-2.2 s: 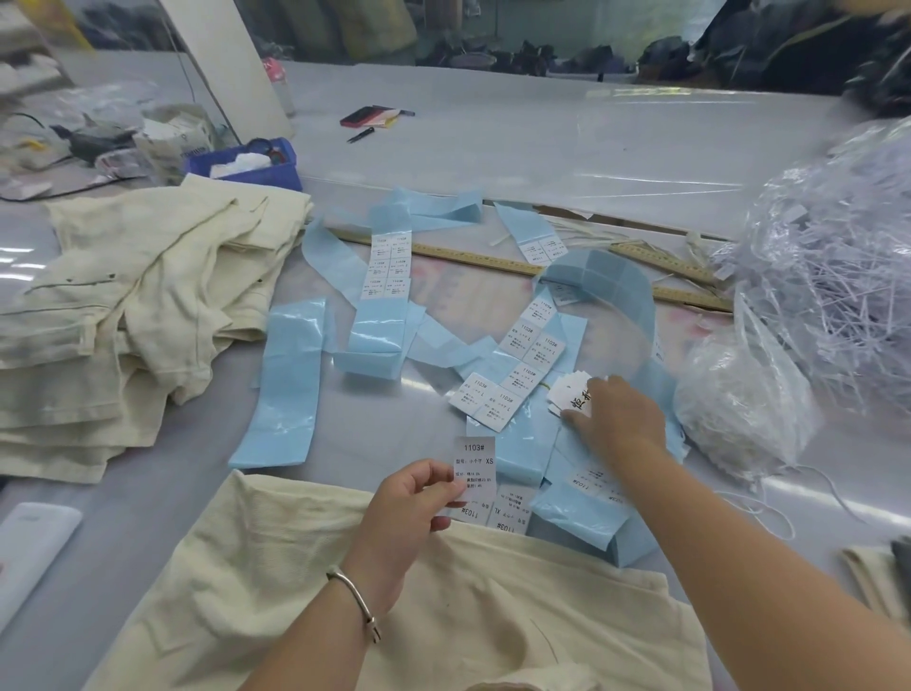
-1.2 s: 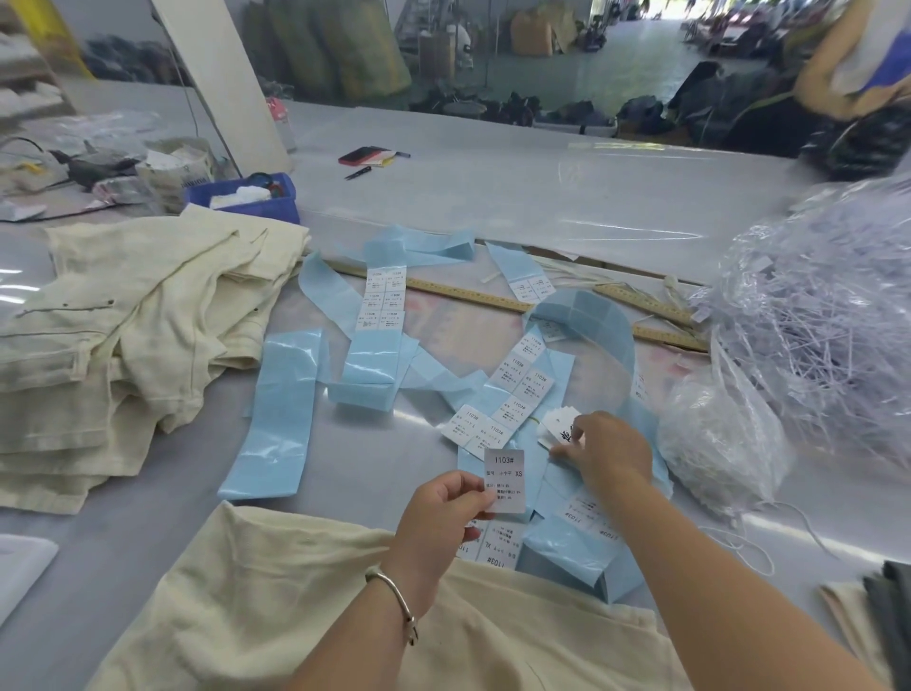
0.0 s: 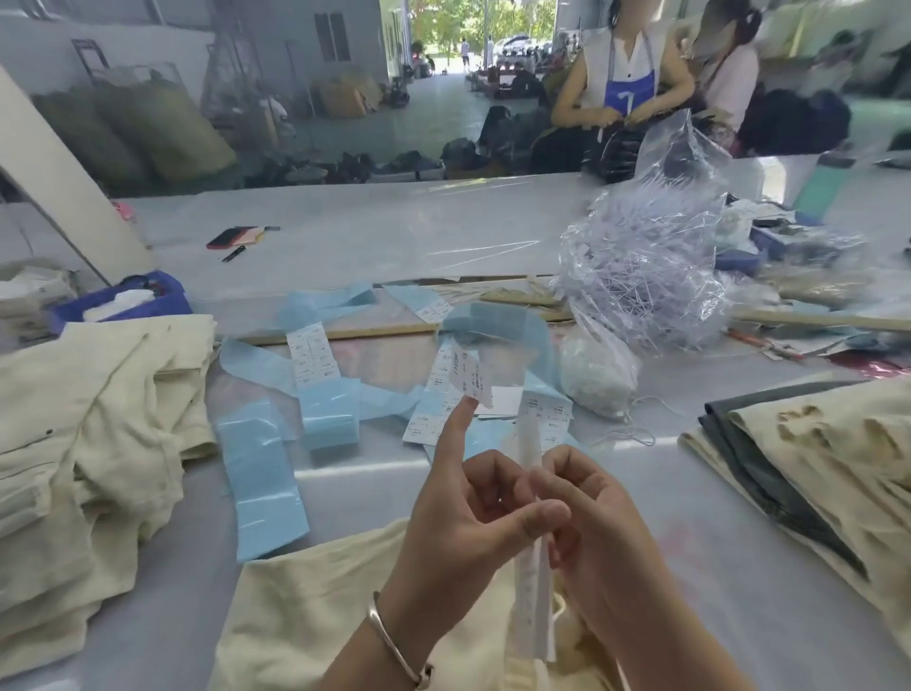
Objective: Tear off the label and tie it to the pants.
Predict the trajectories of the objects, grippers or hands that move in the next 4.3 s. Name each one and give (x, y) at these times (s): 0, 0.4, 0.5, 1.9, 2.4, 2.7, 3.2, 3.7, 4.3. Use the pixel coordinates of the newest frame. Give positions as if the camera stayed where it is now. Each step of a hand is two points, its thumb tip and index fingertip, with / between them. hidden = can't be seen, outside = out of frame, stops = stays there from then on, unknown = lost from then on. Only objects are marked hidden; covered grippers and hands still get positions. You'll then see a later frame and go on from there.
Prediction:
small white size sticker: (470, 376) (472, 376) (473, 379) (432, 345) (490, 376) (442, 389) (360, 426) (421, 414) (393, 411)
white branded hang tag: (530, 534) (577, 582) (582, 580) (652, 503) (554, 458) (543, 495) (514, 552) (477, 565) (465, 597)
white branded hang tag: (538, 549) (544, 559) (547, 554) (498, 408) stops
left hand: (571, 518)/(483, 385) (597, 536)/(485, 383) (594, 531)/(486, 386) (484, 379)/(431, 353) (559, 446)/(494, 387) (519, 472)/(446, 388) (445, 493)/(362, 418) (541, 602)/(432, 423) (507, 570)/(409, 419)
right hand: (522, 483)/(550, 490) (587, 512)/(579, 523) (584, 509)/(574, 518) (659, 519)/(646, 458) (540, 484)/(562, 386) (548, 514)/(552, 433) (517, 603)/(517, 479) (454, 622)/(519, 437) (473, 640)/(462, 479)

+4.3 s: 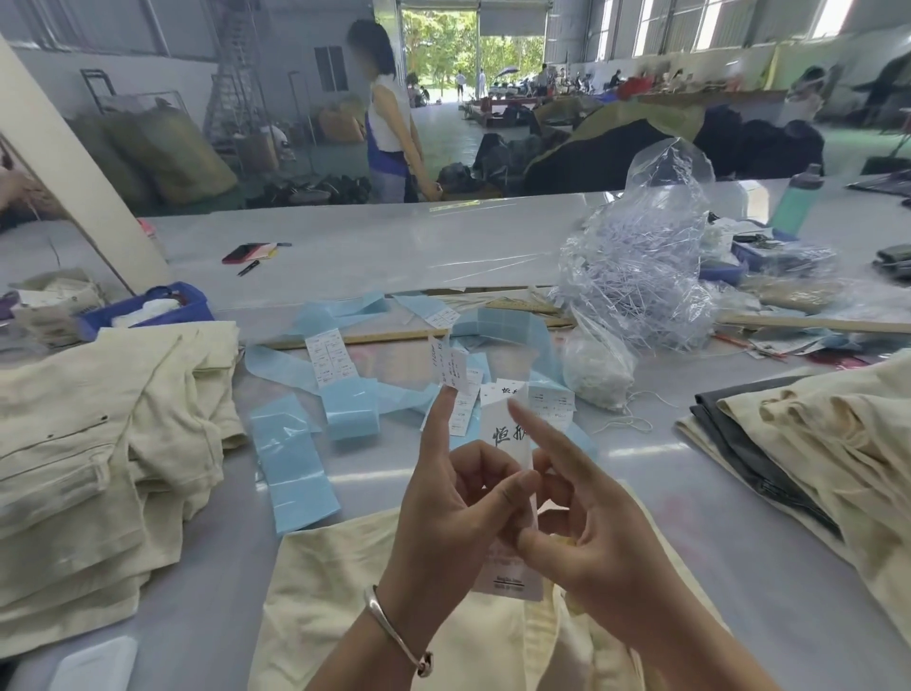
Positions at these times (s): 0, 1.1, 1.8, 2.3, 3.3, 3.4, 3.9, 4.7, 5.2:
small white size sticker: (448, 363) (459, 339) (436, 342) (433, 340) (470, 365) (489, 375) (544, 432) (554, 457) (559, 452)
white branded hang tag: (510, 499) (515, 471) (521, 505) (529, 499) (526, 502) (537, 501) (555, 482) (557, 474) (559, 465)
left hand: (542, 477)/(458, 373) (555, 497)/(457, 349) (549, 496)/(458, 347) (565, 508)/(455, 338) (518, 492)/(493, 391) (490, 477)/(495, 412) (540, 470)/(534, 466) (582, 491)/(540, 494) (584, 485)/(531, 476)
right hand: (516, 533)/(507, 407) (492, 514)/(570, 378) (521, 571)/(523, 399) (538, 570)/(530, 397) (561, 533)/(526, 433) (538, 538)/(544, 441) (568, 550)/(555, 418) (560, 551)/(571, 408) (544, 547)/(577, 402)

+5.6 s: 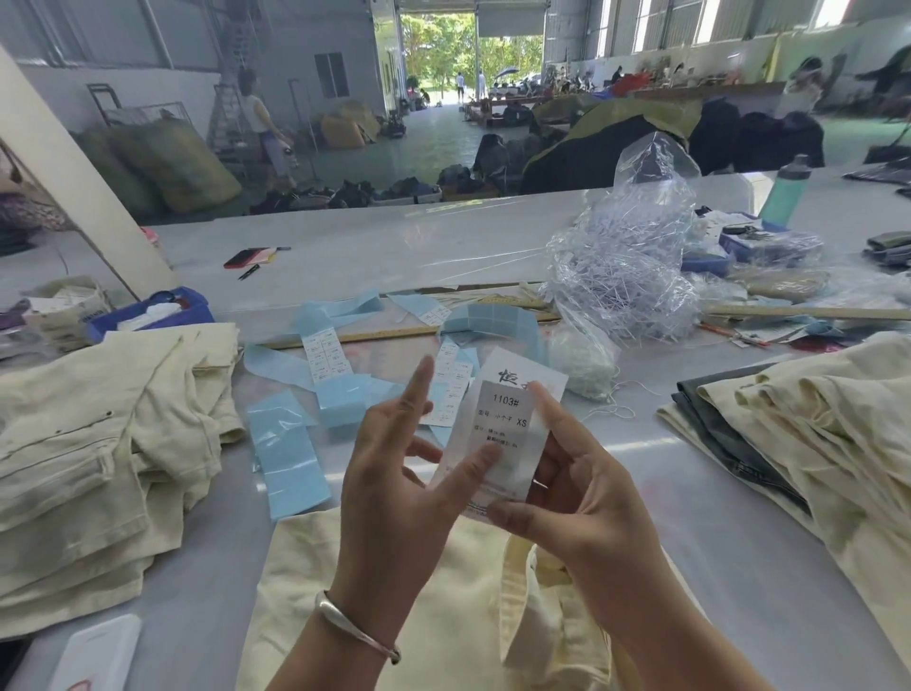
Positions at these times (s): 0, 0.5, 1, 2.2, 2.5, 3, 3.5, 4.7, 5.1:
small white size sticker: (500, 423) (513, 460) (536, 471) (556, 457) (559, 461) (538, 469) (508, 472) hidden hidden
white branded hang tag: (498, 435) (507, 468) (531, 476) (546, 474) (550, 472) (530, 481) (507, 479) (552, 512) (580, 539)
thin white tag string: hidden hidden hidden (590, 406) (594, 403) (566, 399) (510, 405) (493, 437) (509, 438)
left hand: (498, 445)/(427, 349) (516, 474)/(523, 461) (523, 487)/(536, 486) (546, 421)/(544, 430) (548, 427)/(545, 434) (530, 421)/(526, 417) (503, 420)/(505, 399) (484, 432)/(489, 439) (509, 428)/(507, 432)
right hand: (481, 516)/(524, 388) (492, 485)/(498, 400) (513, 416)/(513, 375) (587, 413)/(582, 415) (581, 412)/(583, 419) (566, 393)/(566, 391) (510, 408)/(519, 420) (537, 428)/(518, 395) (512, 438)/(514, 443)

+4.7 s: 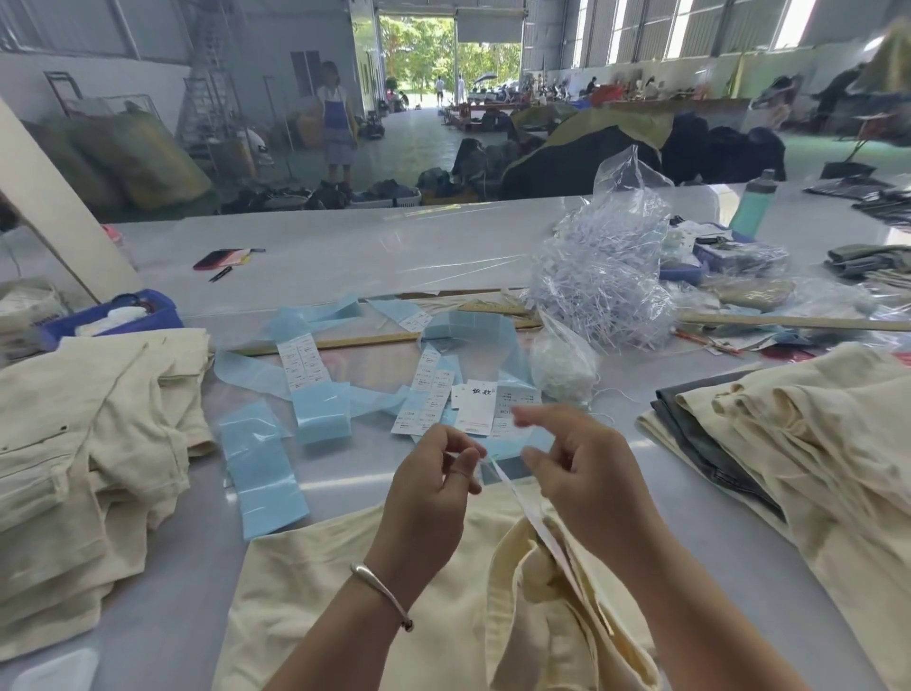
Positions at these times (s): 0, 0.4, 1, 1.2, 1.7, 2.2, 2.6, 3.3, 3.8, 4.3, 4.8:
white branded hang tag: (541, 530) (570, 558) (624, 443) (620, 460) (612, 491) (588, 499) (578, 500) (618, 508) (568, 495) (589, 521) hidden
thin white tag string: (481, 454) (498, 456) (639, 359) (616, 373) (540, 509) (529, 512) (529, 503) (533, 505) (558, 493) (574, 487) (570, 487)
beige pants: (441, 606) (441, 606) (438, 609) (437, 605) (439, 596) (453, 583) (448, 573) (446, 588) (446, 588) (459, 598) (459, 601)
left hand: (471, 448)/(476, 456) (497, 445)/(496, 450) (594, 532)/(527, 500) (567, 513)/(543, 524) (536, 508)/(528, 514) (525, 515)/(527, 514) (511, 504)/(518, 507) (517, 487)/(519, 491) (540, 498)/(543, 487) (567, 488)/(579, 484) (562, 487)/(566, 488)
right hand: (526, 445)/(506, 411) (501, 456)/(503, 462) (647, 348)/(645, 354) (615, 359)/(617, 361) (540, 511)/(546, 517) (532, 515)/(529, 515) (575, 495)/(566, 486) (532, 502)/(542, 502) (562, 477)/(577, 481) (574, 487)/(571, 480) (572, 489)/(568, 478)

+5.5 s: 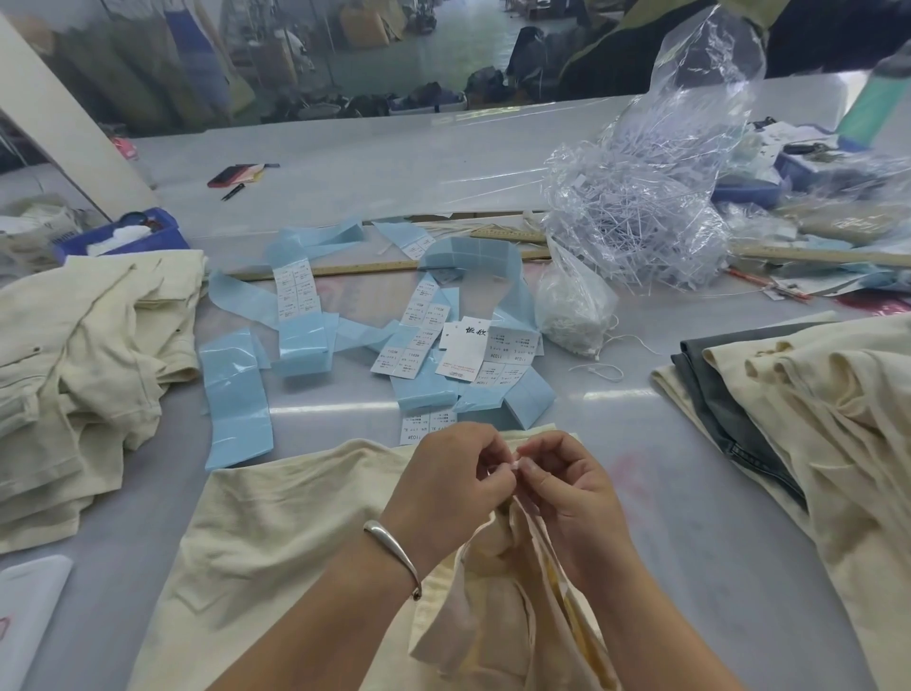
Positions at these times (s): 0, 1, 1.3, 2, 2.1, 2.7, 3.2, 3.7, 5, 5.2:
white branded hang tag: hidden hidden (543, 478) (565, 497) (565, 497) (565, 497) hidden hidden hidden hidden
thin white tag string: (514, 466) (504, 472) (501, 480) hidden hidden hidden hidden hidden hidden hidden
beige pants: (384, 570) (381, 566) (383, 565) (407, 581) (412, 588) (400, 584) (425, 588) outside outside outside
left hand: (513, 463)/(515, 466) (503, 471)/(491, 464) (500, 478)/(487, 471) (267, 543)/(266, 524) (268, 545)/(262, 527) (263, 542)/(196, 524) (271, 574)/(292, 520) outside (740, 471)/(745, 438) (388, 456)/(396, 434)
right hand: (518, 466)/(522, 455) (509, 461)/(513, 454) (513, 473)/(505, 470) (434, 605)/(421, 566) (491, 570)/(478, 555) (518, 582)/(635, 561) (504, 601)/(517, 558) unknown

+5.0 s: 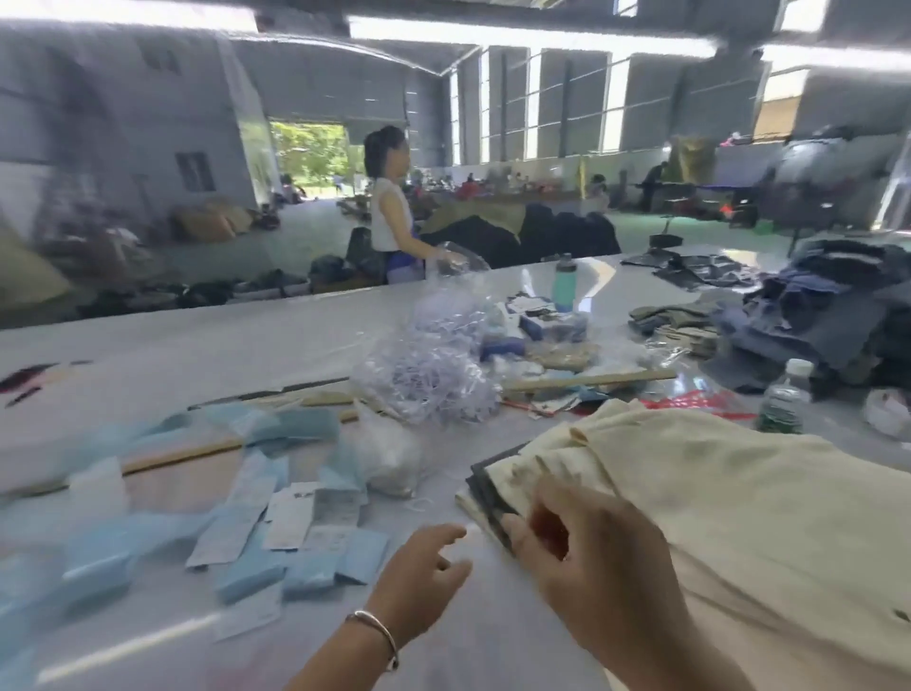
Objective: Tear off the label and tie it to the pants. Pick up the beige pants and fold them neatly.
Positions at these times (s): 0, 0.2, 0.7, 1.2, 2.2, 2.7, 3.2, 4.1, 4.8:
beige pants: outside outside outside outside outside outside outside outside (305, 516)
left hand: (468, 560)/(471, 533) (169, 653)/(175, 624) outside outside outside unknown
right hand: (503, 516)/(552, 538) outside/(195, 650) outside outside outside unknown

